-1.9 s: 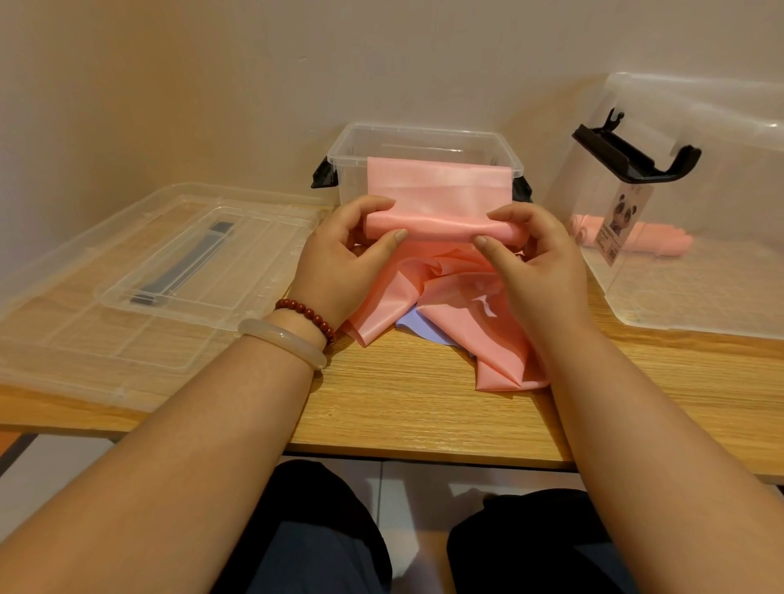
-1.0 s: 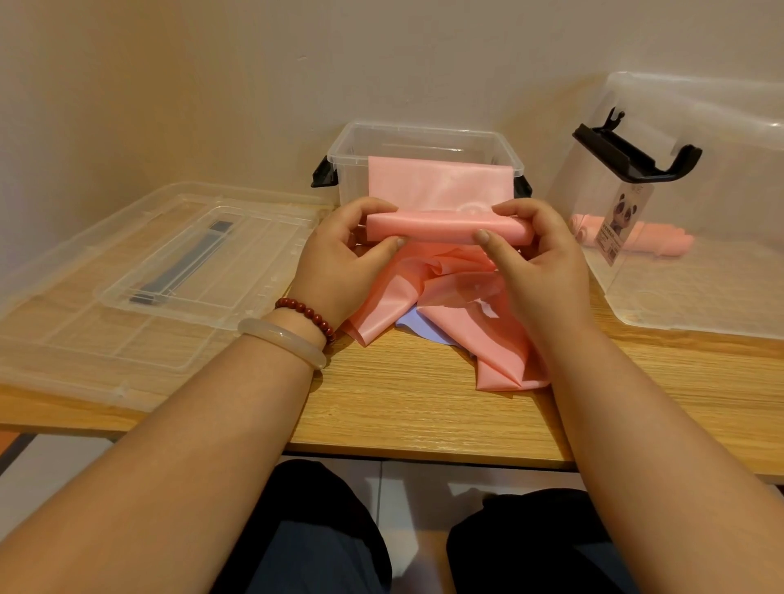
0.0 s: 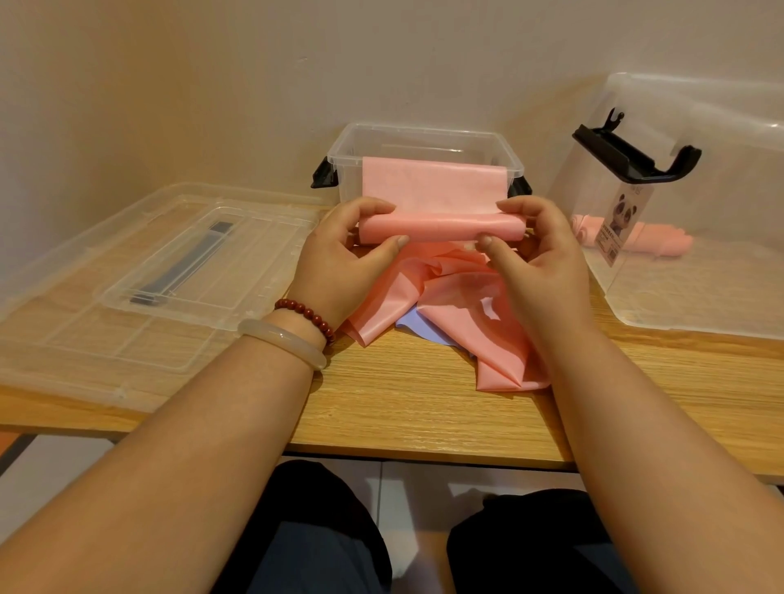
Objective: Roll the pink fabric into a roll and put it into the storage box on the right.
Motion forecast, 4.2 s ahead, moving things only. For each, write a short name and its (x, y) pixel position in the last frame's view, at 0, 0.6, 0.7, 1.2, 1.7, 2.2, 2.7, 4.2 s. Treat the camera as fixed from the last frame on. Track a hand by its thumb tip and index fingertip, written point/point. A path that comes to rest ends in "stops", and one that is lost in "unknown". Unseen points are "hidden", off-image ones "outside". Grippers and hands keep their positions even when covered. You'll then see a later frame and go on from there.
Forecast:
left hand: (400, 235)/(395, 206) (395, 234)/(394, 204) (394, 239)/(394, 204) (397, 233)/(392, 200) (394, 233)/(393, 204) (390, 227)/(382, 191) (386, 213)/(381, 178) (384, 218)/(378, 196)

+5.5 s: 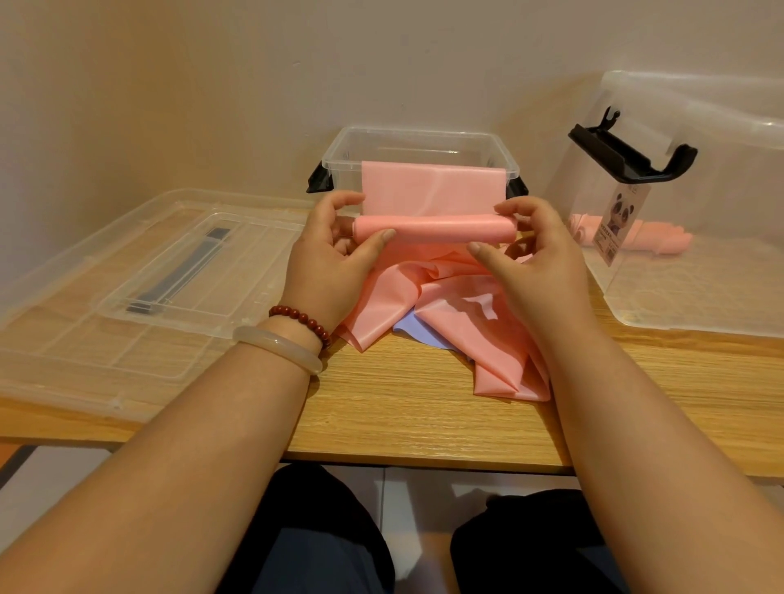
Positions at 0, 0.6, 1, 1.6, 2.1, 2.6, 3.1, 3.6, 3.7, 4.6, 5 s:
left hand: (386, 229)/(367, 199) (387, 229)/(377, 207) (393, 237)/(380, 204) (397, 239)/(387, 200) (394, 237)/(390, 203) (392, 235)/(386, 202) (398, 234)/(381, 191) (392, 224)/(384, 197) (389, 221)/(389, 201) stops
right hand: (473, 237)/(495, 206) (478, 227)/(495, 213) (480, 231)/(485, 218) (478, 239)/(478, 217) (478, 243)/(479, 219) (471, 246)/(480, 215) (480, 227)/(486, 215) (474, 226)/(487, 224) (474, 226)/(485, 223) (468, 235)/(480, 208) (471, 230)/(489, 200)

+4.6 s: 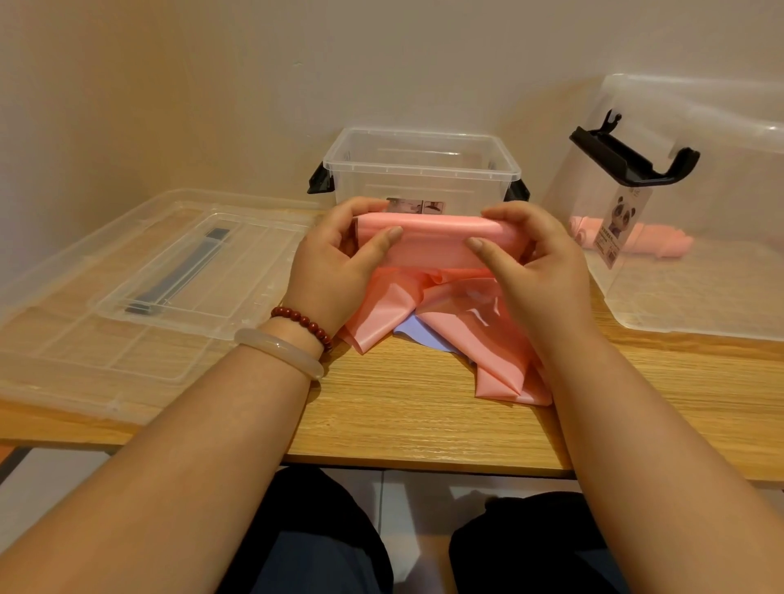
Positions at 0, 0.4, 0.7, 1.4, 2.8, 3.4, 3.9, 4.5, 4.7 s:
pink fabric strip rolled into a tube: (439, 236) (440, 236) (441, 239) (443, 237) (431, 236) (463, 209) (480, 78) (565, 14) outside
left hand: (394, 225)/(390, 198) (398, 225)/(394, 202) (398, 230)/(388, 193) (407, 240)/(394, 198) (409, 238)/(396, 218) (425, 213)/(435, 178) (450, 77)/(451, 56) (527, 23)/outside outside
right hand: (470, 237)/(482, 210) (473, 232)/(491, 202) (476, 235)/(484, 214) (477, 232)/(483, 220) (464, 252)/(469, 207) (493, 219)/(490, 190) (514, 91)/(508, 69) (610, 23)/(593, 5) outside

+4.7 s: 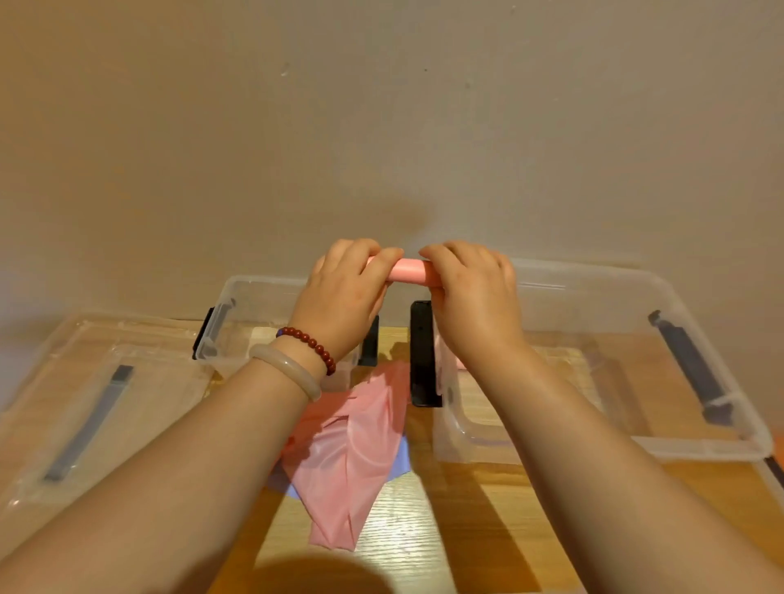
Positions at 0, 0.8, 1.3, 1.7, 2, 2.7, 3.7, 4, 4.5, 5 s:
pink fabric strip rolled into a tube: (410, 271) (492, 299) (475, 340) (472, 347) (465, 349) (462, 353) (462, 353) (458, 359) stops
left hand: (382, 283)/(392, 255) (480, 299)/(478, 273) (478, 290)/(471, 269) (466, 289)/(471, 263) (474, 288)/(471, 262) (467, 289)/(472, 266) stops
right hand: (436, 282)/(422, 253) (526, 315)/(516, 303) (521, 387)/(509, 364) (495, 359)/(485, 353) (495, 391)/(491, 375) (490, 364)/(478, 354) (488, 359)/(474, 347) (484, 367)/(471, 356) (484, 382)/(471, 365) (471, 375)/(467, 365)

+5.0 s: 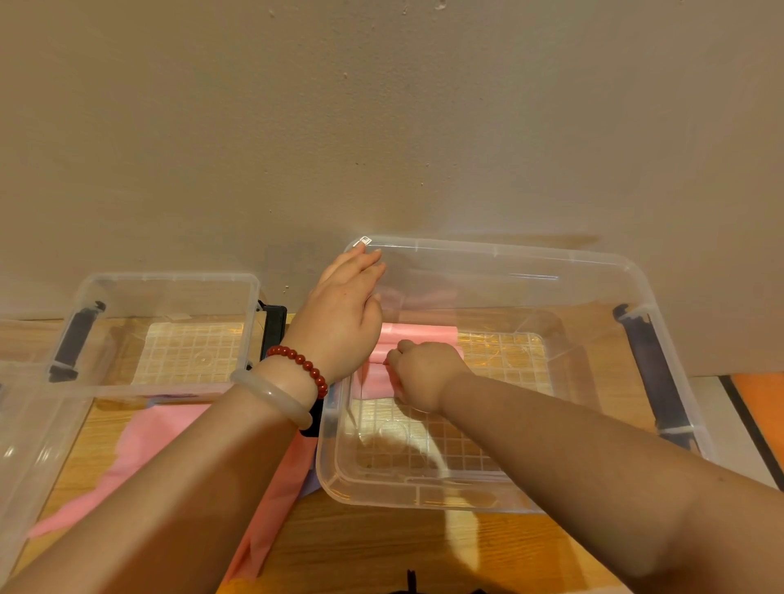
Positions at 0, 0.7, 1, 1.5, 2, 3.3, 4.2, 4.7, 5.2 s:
pink fabric strip rolled into a tube: (383, 355) (392, 347) (385, 349) (408, 344) (388, 347) (371, 345) (367, 372) stops
left hand: (370, 287)/(382, 253) (370, 287)/(383, 253) (372, 287)/(384, 253) (370, 289)/(383, 254) (368, 288)/(383, 256) (334, 299)/(364, 256) (329, 293)/(343, 260) (288, 305)/(300, 264) (128, 289)/(153, 251)
right hand: (399, 374)/(397, 360) (402, 361)/(404, 338) (397, 369)/(393, 355) (398, 381)/(395, 368) (400, 366)/(395, 352) (389, 371)/(378, 356) (371, 319)/(382, 313) (335, 285)/(344, 292) (159, 277)/(178, 287)

